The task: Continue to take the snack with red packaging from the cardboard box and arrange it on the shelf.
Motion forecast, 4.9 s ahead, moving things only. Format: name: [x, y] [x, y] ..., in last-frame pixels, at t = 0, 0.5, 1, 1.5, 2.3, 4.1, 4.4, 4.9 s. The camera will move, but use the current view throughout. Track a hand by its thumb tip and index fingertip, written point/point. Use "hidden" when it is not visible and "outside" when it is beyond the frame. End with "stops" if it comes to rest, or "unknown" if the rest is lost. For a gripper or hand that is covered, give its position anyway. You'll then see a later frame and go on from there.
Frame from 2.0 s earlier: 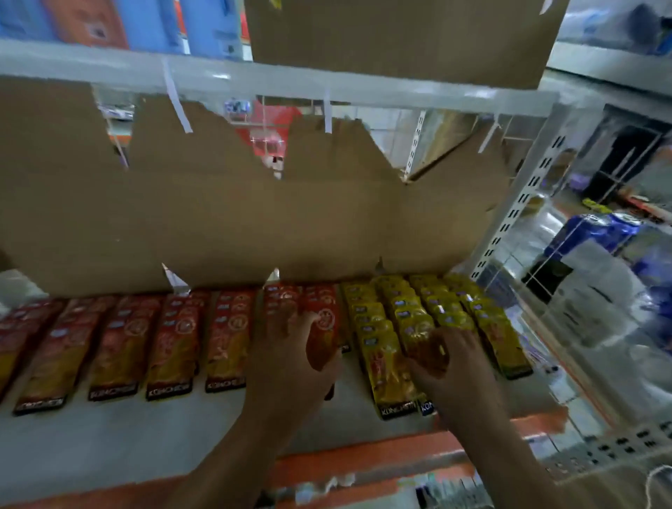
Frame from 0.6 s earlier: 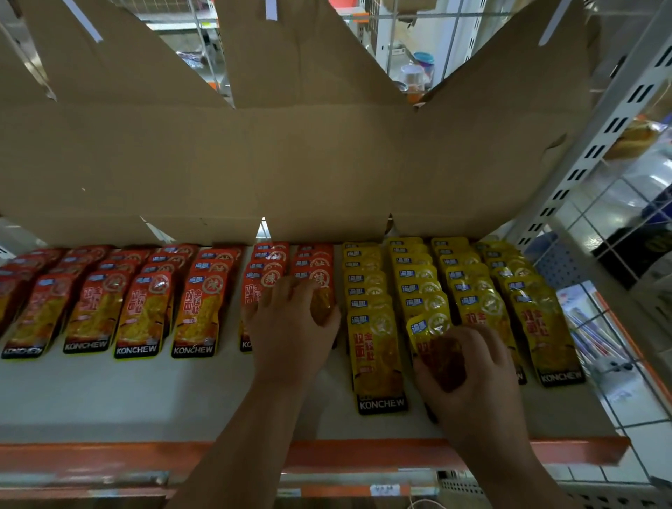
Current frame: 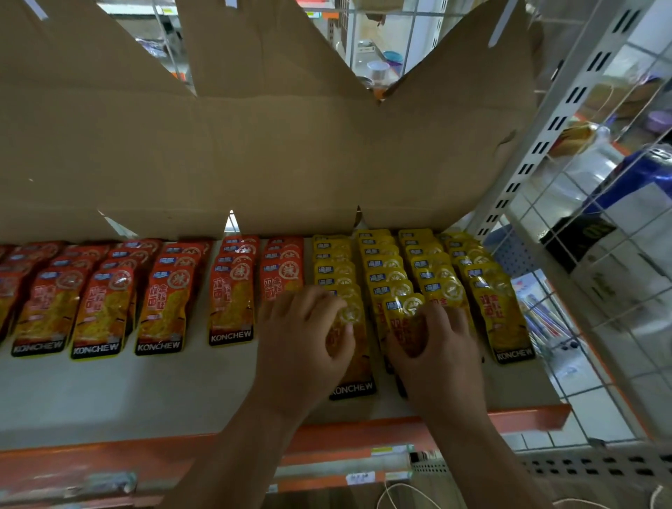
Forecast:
left hand: [345, 323]/[339, 307] [349, 329]/[345, 318] [348, 330]/[345, 318] [305, 345]/[296, 314] unknown
right hand: [386, 338]/[414, 319] [377, 331]/[408, 315] [383, 332]/[412, 316] [350, 295]/[369, 275] unknown

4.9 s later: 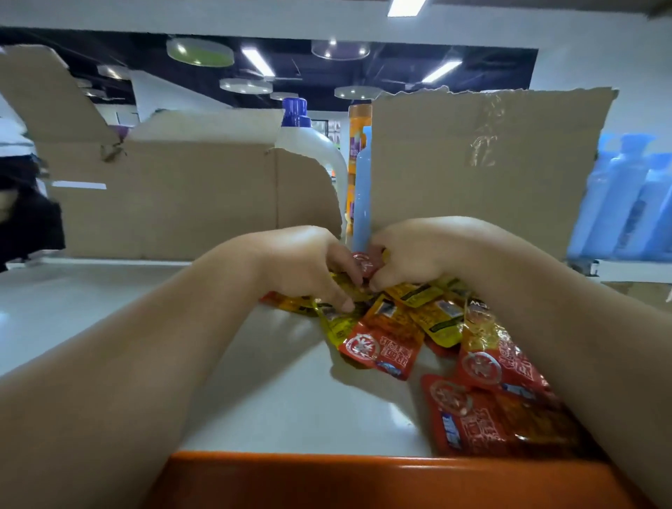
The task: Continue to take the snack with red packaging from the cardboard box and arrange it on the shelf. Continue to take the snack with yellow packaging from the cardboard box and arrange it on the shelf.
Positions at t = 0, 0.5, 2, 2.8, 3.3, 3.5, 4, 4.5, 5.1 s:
yellow snack packet: [346, 289] [311, 248] [342, 253] outside outside outside outside outside outside
red snack packet: [365, 264] [361, 266] [424, 242] outside outside outside outside outside outside
left hand: [350, 312]/[361, 285] [328, 186]/[327, 198] [340, 277]/[346, 236] outside outside outside outside outside outside
right hand: [366, 291]/[379, 266] [379, 285]/[380, 267] [408, 245]/[415, 234] outside outside outside outside outside outside/[639, 487]

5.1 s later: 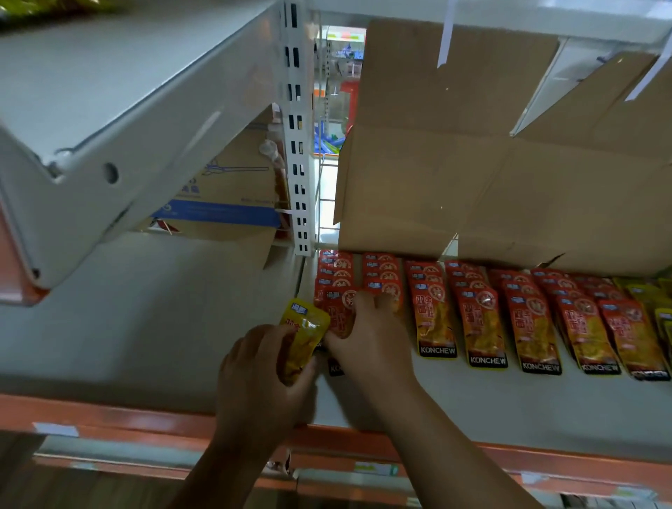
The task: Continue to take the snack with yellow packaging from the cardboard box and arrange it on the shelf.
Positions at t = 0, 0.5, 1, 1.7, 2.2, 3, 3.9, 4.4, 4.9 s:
yellow snack packet: [300, 338] [289, 338] [290, 339] [290, 338] [332, 326] outside outside outside outside
red snack packet: [339, 315] [328, 309] [325, 310] [326, 311] hidden hidden hidden hidden hidden
left hand: [315, 362]/[294, 339] [305, 355]/[285, 331] [308, 357]/[286, 332] [308, 357]/[285, 331] [346, 352]/[326, 318] outside outside outside outside
right hand: [319, 323]/[351, 296] [308, 312]/[344, 285] [309, 315]/[341, 288] [307, 319]/[342, 287] [358, 340]/[355, 344] outside outside outside outside

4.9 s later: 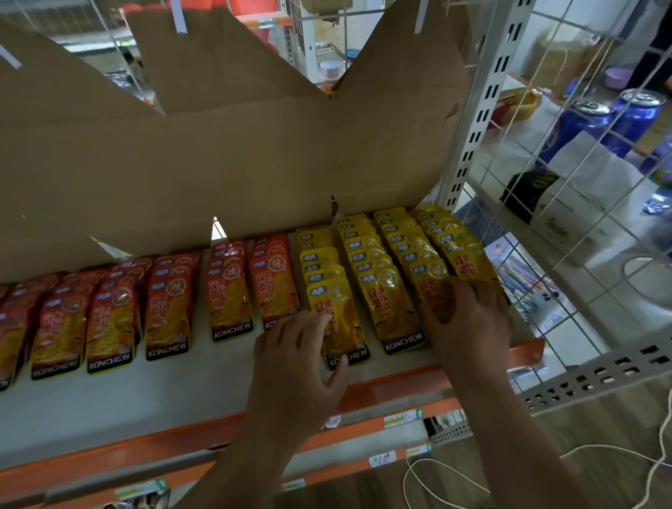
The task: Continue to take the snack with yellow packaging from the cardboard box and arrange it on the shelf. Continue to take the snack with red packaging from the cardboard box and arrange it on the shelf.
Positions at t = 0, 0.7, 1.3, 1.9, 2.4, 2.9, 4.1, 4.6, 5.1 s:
left hand: [341, 357]/[326, 322] [291, 377]/[278, 332] outside unknown
right hand: [423, 305]/[453, 286] [332, 333]/[349, 308] outside unknown

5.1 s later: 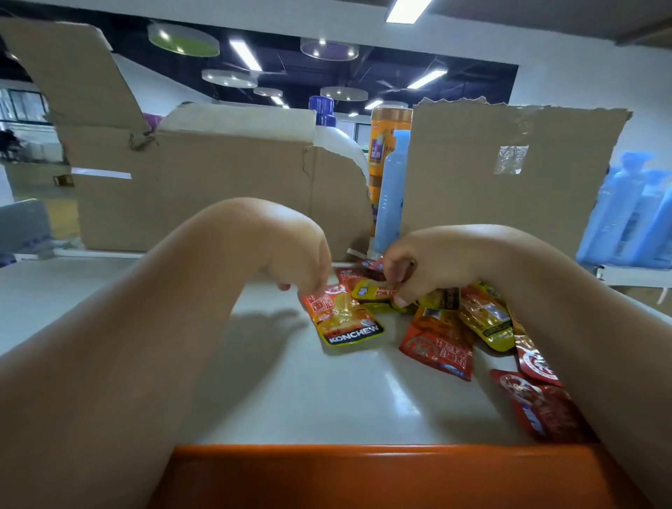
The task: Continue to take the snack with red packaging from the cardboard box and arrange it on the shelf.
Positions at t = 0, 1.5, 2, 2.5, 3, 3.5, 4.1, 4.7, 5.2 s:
red snack packet: [338, 315] hidden outside outside outside outside outside stops
yellow snack packet: [384, 295] [503, 263] outside outside outside outside outside stops
right hand: [392, 306]/[390, 287] [487, 281]/[495, 250] outside outside outside outside outside outside outside

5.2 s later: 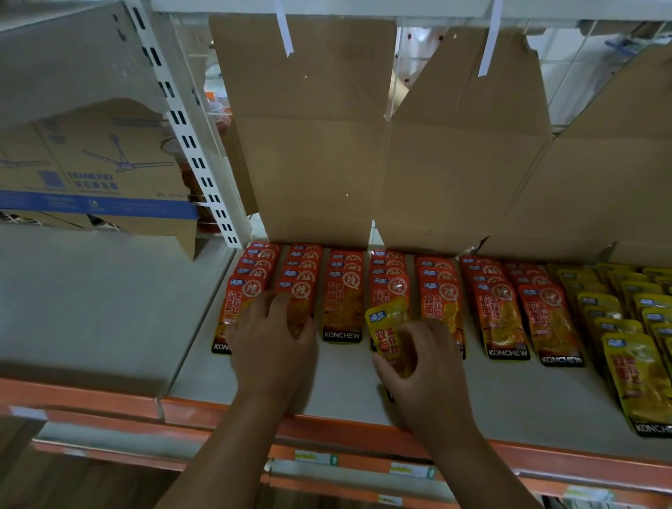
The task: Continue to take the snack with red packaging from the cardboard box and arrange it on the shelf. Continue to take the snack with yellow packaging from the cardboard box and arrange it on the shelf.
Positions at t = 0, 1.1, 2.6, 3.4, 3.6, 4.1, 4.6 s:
red snack packet: [297, 306] hidden hidden hidden [298, 322] stops
yellow snack packet: [391, 338] outside outside outside outside hidden hidden
left hand: [309, 318]/[289, 296] [606, 417]/[593, 374] outside outside/[666, 381] [591, 404]/[578, 366] [437, 380]/[425, 345] outside
right hand: [376, 357]/[396, 335] [660, 398]/outside outside outside outside [483, 357]/[481, 337] [108, 231]/[93, 187]

